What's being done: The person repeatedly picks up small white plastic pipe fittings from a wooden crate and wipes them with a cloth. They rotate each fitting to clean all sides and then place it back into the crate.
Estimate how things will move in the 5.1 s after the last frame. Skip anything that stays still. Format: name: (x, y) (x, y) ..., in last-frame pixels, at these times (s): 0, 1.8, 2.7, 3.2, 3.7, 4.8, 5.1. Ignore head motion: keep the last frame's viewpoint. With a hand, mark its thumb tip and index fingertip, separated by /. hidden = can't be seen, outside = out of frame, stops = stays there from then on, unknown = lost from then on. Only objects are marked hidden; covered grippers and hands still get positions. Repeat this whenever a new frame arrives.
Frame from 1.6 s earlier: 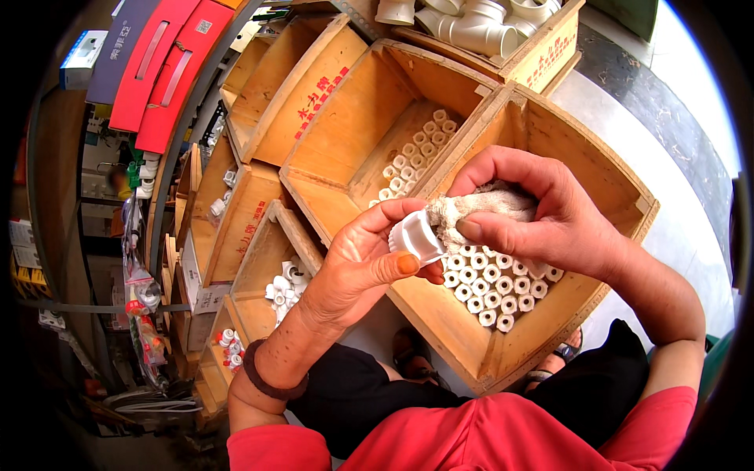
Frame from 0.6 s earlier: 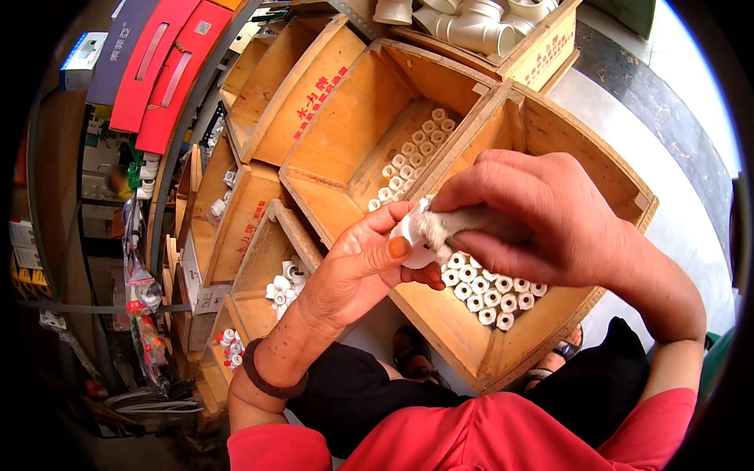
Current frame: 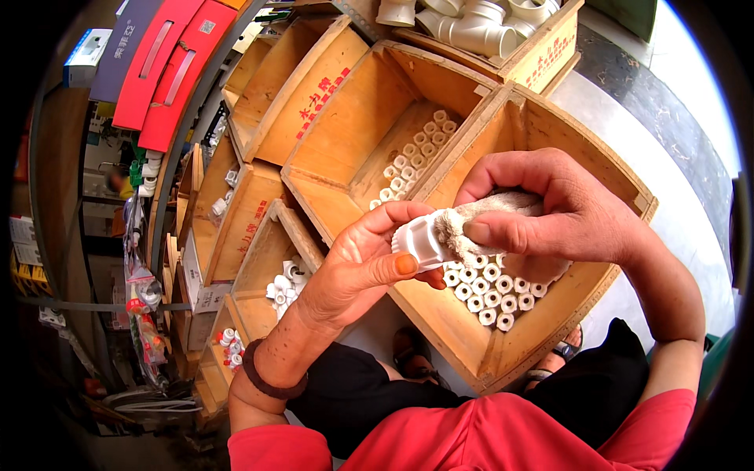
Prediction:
beige wiping cloth: (477, 220) (477, 205) (572, 103) (568, 104) stops
white plastic pipe fitting: (422, 243) (422, 231) (438, 235) (508, 239) (551, 215) (557, 195) (557, 195)
left hand: (409, 261)/(428, 206) (395, 236)/(424, 204) (439, 263)/(437, 208) (514, 260)/(507, 231) (548, 226)/(550, 204) (552, 206)/(553, 182) (551, 206)/(553, 182)
right hand: (476, 229)/(469, 211) (482, 222)/(465, 197) (561, 103)/(559, 93) (560, 105)/(558, 95) stops

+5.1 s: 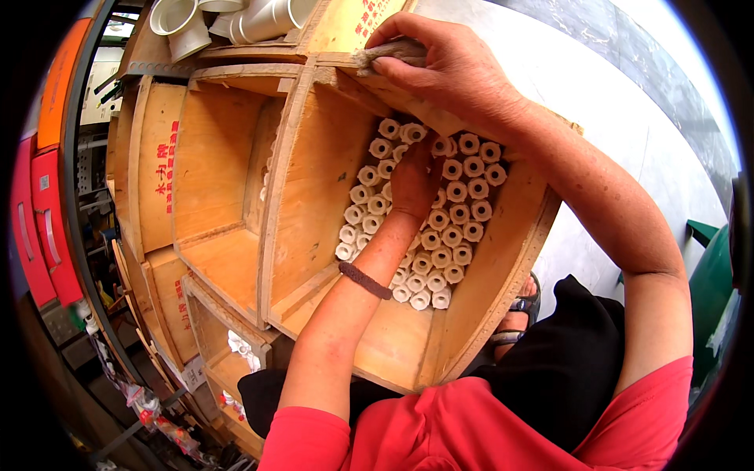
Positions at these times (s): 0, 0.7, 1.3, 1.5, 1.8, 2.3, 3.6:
beige wiping cloth: (391, 53) (408, 48) (421, 43) (426, 43) (428, 44) (426, 44) (409, 62)
white plastic pipe fitting with yellow mark: (261, 198) (261, 198) (275, 191) (279, 189) (280, 189) (259, 181) (296, 223)
left hand: (443, 159)/(435, 131) (392, 212)/(405, 190) (272, 184)/(263, 176) (279, 191)/(271, 182) (282, 191)/(275, 185) (256, 178)/(254, 181) (257, 219)/(298, 209)
right hand: (383, 62)/(377, 48) (396, 59)/(391, 45) (420, 52)/(413, 36) (426, 51)/(419, 35) (428, 52)/(421, 36) (425, 52)/(419, 36) (396, 76)/(389, 58)

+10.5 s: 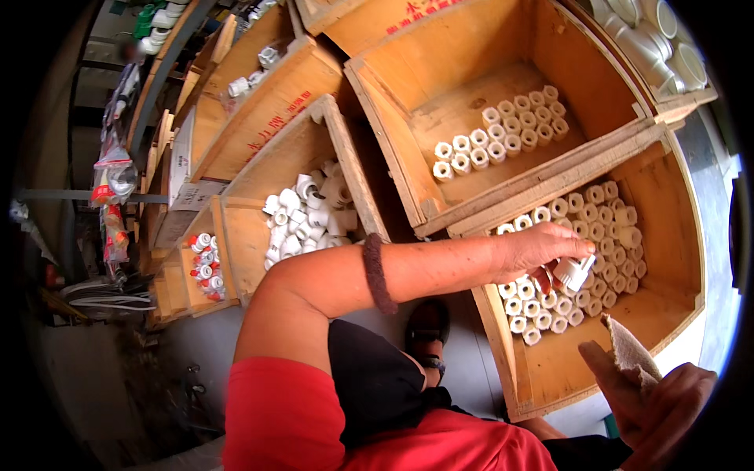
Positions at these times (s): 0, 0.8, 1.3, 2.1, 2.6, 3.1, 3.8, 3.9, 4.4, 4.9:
beige wiping cloth: (631, 353) (599, 421) (616, 413) (561, 459) (622, 385) (626, 378) (672, 271) (674, 273) (665, 256) (694, 266)
white plastic pipe fitting with yellow mark: (574, 271) (566, 264) (563, 265) (557, 264) (557, 273) (559, 274) (573, 265) (572, 268) (575, 276) (607, 294)
left hand: (593, 249)/(589, 265) (581, 240)/(577, 260) (579, 238)/(573, 261) (570, 242)/(574, 255) (577, 249)/(575, 266) (578, 249)/(578, 266) (582, 293)/(589, 262) (576, 303)/(594, 262) (576, 312)/(588, 260) (609, 335)/(618, 262)

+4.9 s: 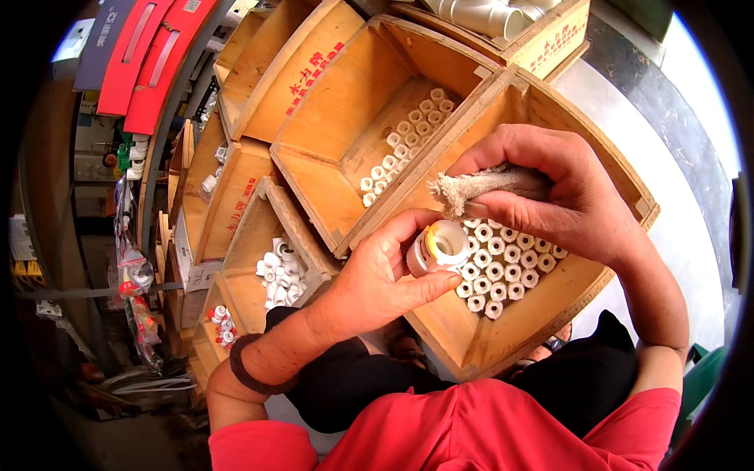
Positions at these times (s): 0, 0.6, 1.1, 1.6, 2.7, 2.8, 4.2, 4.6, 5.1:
beige wiping cloth: (483, 186) (503, 207) (479, 231) (493, 216) (501, 216) (502, 216) (513, 196) (496, 228) (503, 205)
white plastic pipe fitting with yellow mark: (439, 248) (449, 243) (434, 231) (442, 241) (442, 236) (442, 236) (448, 231) stops
left hand: (455, 280)/(450, 219) (462, 267)/(460, 217) (453, 256)/(449, 210) (443, 260)/(456, 207) (455, 270)/(455, 201) (455, 270)/(454, 202) (454, 263)/(461, 212) (458, 257)/(462, 206) (460, 254)/(461, 211)
right hand: (479, 210)/(466, 175) (503, 226)/(497, 198) (493, 240)/(475, 221) (496, 234)/(484, 202) (499, 236)/(490, 202) (500, 237)/(490, 203) (513, 216)/(506, 185) (497, 247)/(489, 211) (506, 228)/(497, 185)

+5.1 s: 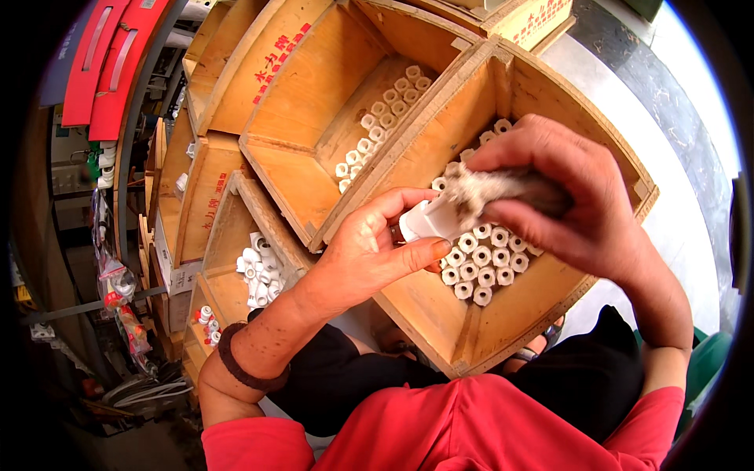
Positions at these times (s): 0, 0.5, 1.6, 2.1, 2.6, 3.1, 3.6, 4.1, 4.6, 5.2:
beige wiping cloth: (492, 191) (501, 191) (507, 178) (467, 230) (504, 173) (471, 236) (500, 199) (472, 231) (482, 218) (513, 186)
white plastic pipe fitting with yellow mark: (430, 221) (433, 224) (434, 222) (429, 229) (444, 228) (430, 229) (443, 229) (432, 231) (432, 221) (444, 219)
right hand: (496, 217)/(485, 167) (513, 202)/(497, 171) (508, 194)/(504, 165) (483, 249)/(464, 210) (511, 194)/(499, 153) (481, 255)/(463, 217) (513, 222)/(494, 191) (486, 249)/(471, 213) (495, 235)/(479, 197) (512, 207)/(501, 169)

